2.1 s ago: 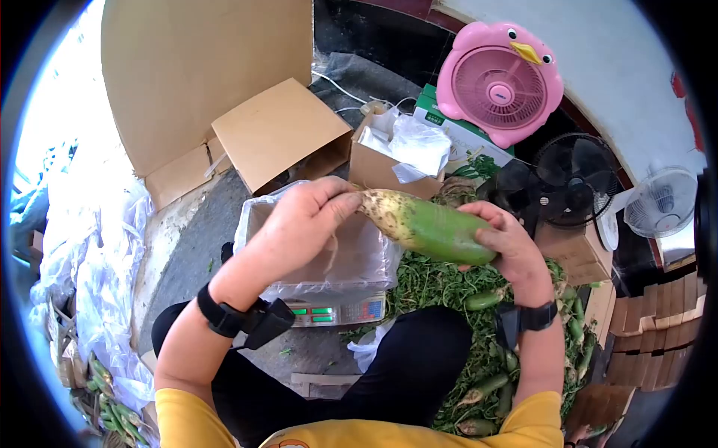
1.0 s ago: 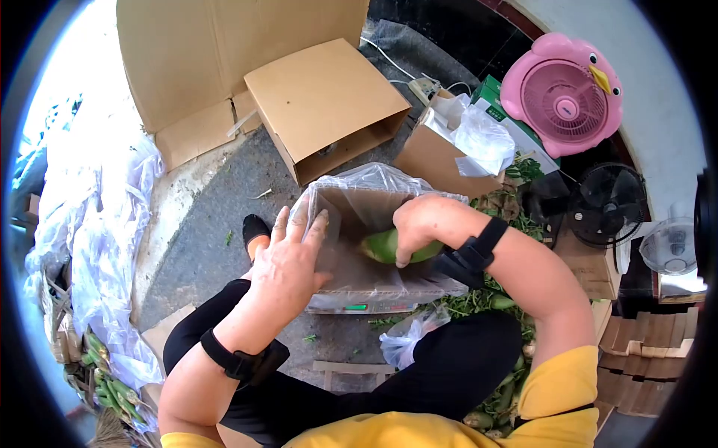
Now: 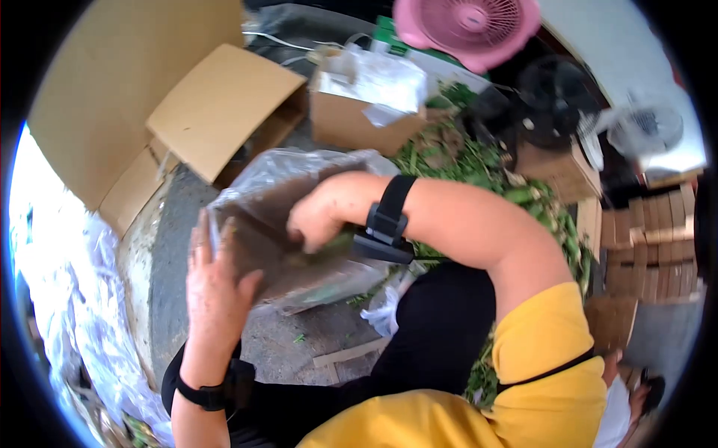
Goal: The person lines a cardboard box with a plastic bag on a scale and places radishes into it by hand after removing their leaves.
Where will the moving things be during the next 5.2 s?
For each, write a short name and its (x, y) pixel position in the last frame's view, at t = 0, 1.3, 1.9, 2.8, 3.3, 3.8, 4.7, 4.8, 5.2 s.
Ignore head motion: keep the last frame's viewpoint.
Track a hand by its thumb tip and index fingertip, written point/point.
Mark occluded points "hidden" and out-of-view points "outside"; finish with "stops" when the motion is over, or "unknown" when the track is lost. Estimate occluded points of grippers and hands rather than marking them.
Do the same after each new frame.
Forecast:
green radish: hidden (500, 357) (505, 351) (484, 304) (483, 311) (480, 300) (497, 227) (493, 229) (465, 217)
left hand: (250, 275)/(230, 220) (253, 269)/(249, 247) (251, 264)/(247, 243) (245, 272)/(244, 249) (242, 272)/(242, 248) (250, 273)/(252, 248) (469, 228)/(470, 221) (461, 235)/(463, 231) (453, 204)/(469, 176)
right hand: (314, 244)/(307, 235) (484, 358)/(483, 357) (489, 344)/(487, 347) (503, 329)/(500, 333) (480, 352)/(480, 352) (478, 314)/(491, 299) (503, 237)/(509, 207) (501, 231)/(502, 207) (461, 230)/(453, 225)

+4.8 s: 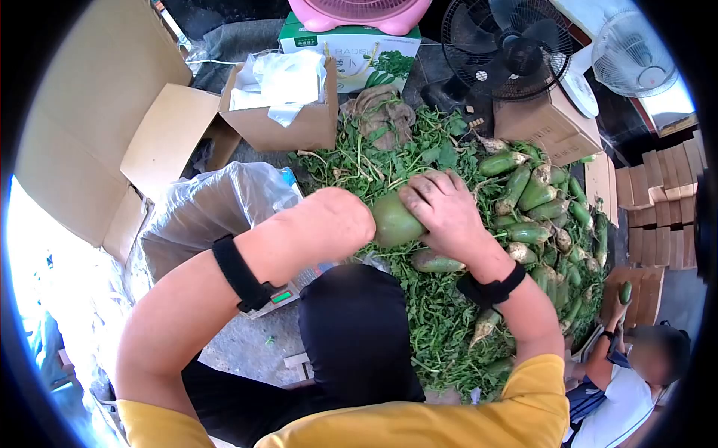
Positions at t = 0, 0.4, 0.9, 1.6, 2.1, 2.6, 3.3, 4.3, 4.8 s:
green radish: (398, 218) (404, 202) (412, 216) (401, 164) (164, 265) (212, 251) (223, 236) (235, 233) (235, 233)
left hand: (346, 232)/(352, 227) (339, 196)/(359, 158) (161, 245)/(162, 216) (157, 275)/(153, 253) (155, 293)/(141, 257) (160, 297)/(142, 258) (161, 297)/(144, 262) (132, 264)/(126, 245) (133, 253)/(128, 237)
right hand: (423, 217)/(408, 187) (401, 218)/(390, 214) (404, 216)/(428, 201) (392, 188)/(411, 140) (194, 268)/(161, 234) (233, 248)/(215, 224) (246, 238)/(244, 230) (452, 289)/(452, 280) (437, 352)/(438, 347)

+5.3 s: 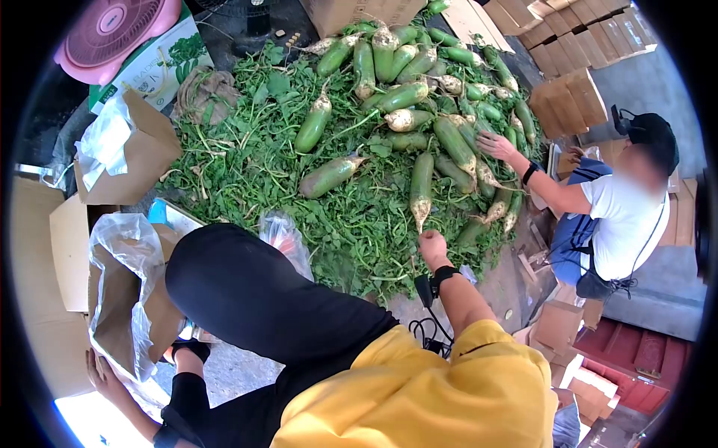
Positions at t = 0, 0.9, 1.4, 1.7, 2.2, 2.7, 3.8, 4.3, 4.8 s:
long green radish: (421, 190) (440, 166) (417, 154) (377, 140) (328, 121) (276, 88) (221, 44) (239, 12) (209, 26)
left hand: (97, 356)/(89, 348) (94, 353)/(85, 343) (93, 351)/(84, 340) (93, 346)/(84, 335) (137, 281)/(114, 238) (209, 174)/(204, 144) (159, 157)/(170, 148) (174, 158)/(171, 150) (135, 152)/(106, 108)
right hand: (419, 233)/(422, 233) (461, 168)/(461, 177) (490, 109)/(476, 117) (468, 80)/(454, 91) (428, 41)/(411, 41) outside outside unknown

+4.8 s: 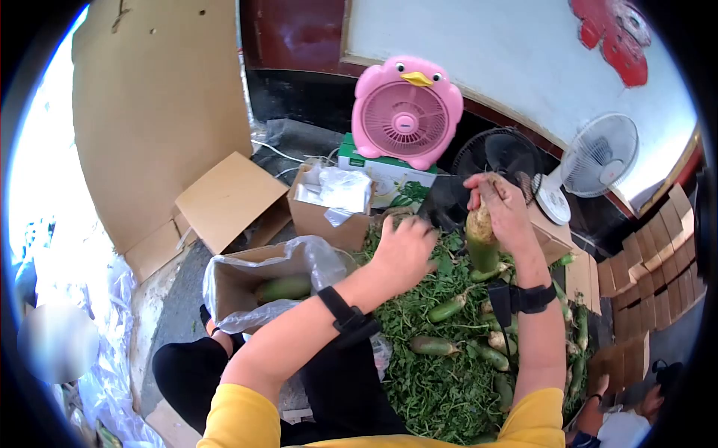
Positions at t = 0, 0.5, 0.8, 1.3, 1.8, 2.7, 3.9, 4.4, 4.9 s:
long green radish: (482, 239) (219, 284) (86, 391) outside hidden hidden hidden hidden hidden
left hand: (428, 263)/(434, 230) (172, 207)/(172, 195) (60, 356)/(55, 344) outside unknown
right hand: (479, 178)/(469, 185) (217, 193)/(219, 185) (85, 316)/(83, 302) (324, 228)/(321, 223) (368, 266)/(364, 258) (430, 369)/(429, 370) (459, 325)/(459, 323) (468, 327)/(468, 328) (489, 336)/(499, 327)

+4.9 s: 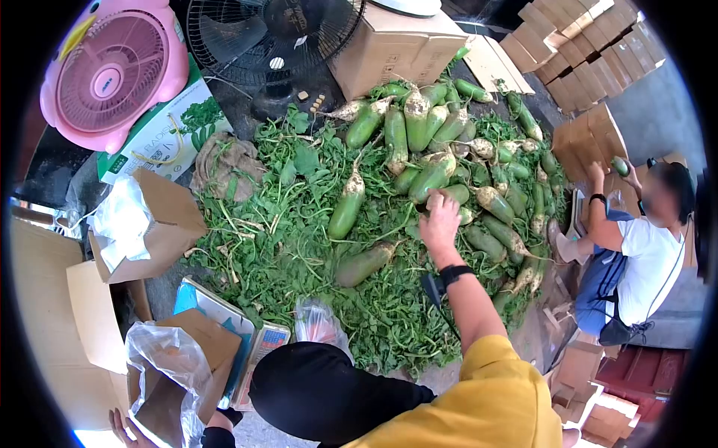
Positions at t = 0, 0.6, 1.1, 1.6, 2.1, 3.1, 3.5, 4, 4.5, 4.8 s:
green radish: (452, 196) (467, 205) (471, 208) (416, 266) (396, 276) (132, 327) (153, 422) (194, 406) (194, 404) (189, 398)
left hand: (126, 416)/(116, 411) (124, 416)/(115, 408) (127, 424)/(119, 415) (129, 428)/(120, 418) (133, 436)/(124, 426) (195, 447)/(185, 436) outside/(188, 444) outside outside/(177, 442) outside/(154, 438)
right hand: (424, 212)/(429, 194) (471, 213)/(481, 206) (471, 220)/(484, 214) (436, 284)/(419, 285) (405, 287)/(389, 277) (142, 423)/(70, 287) (166, 430)/(138, 410) (200, 400)/(200, 391) (191, 393)/(190, 383) (132, 402)/(124, 379)

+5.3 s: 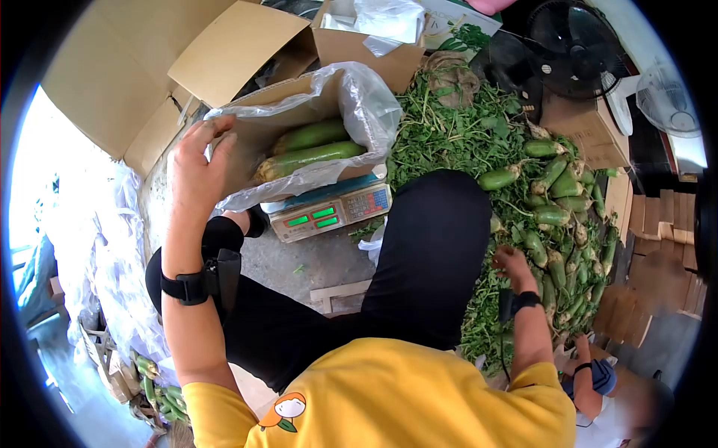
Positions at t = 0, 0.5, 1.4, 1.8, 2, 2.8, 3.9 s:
green radish: (550, 174) (550, 174) (550, 174) (550, 174) (548, 176) (514, 195) (519, 171)
left hand: (229, 136)/(229, 118) (230, 130)/(231, 115) (213, 122)/(214, 110) (159, 131)/(156, 119) (158, 132)/(156, 120) (166, 127)/(164, 115) (207, 99)/(197, 93)
right hand: (498, 246)/(497, 244) (484, 259)/(483, 257) (531, 199)/(531, 198) (556, 163)/(566, 157) (553, 159)/(567, 153) (523, 214)/(523, 212) (504, 183)/(515, 185)

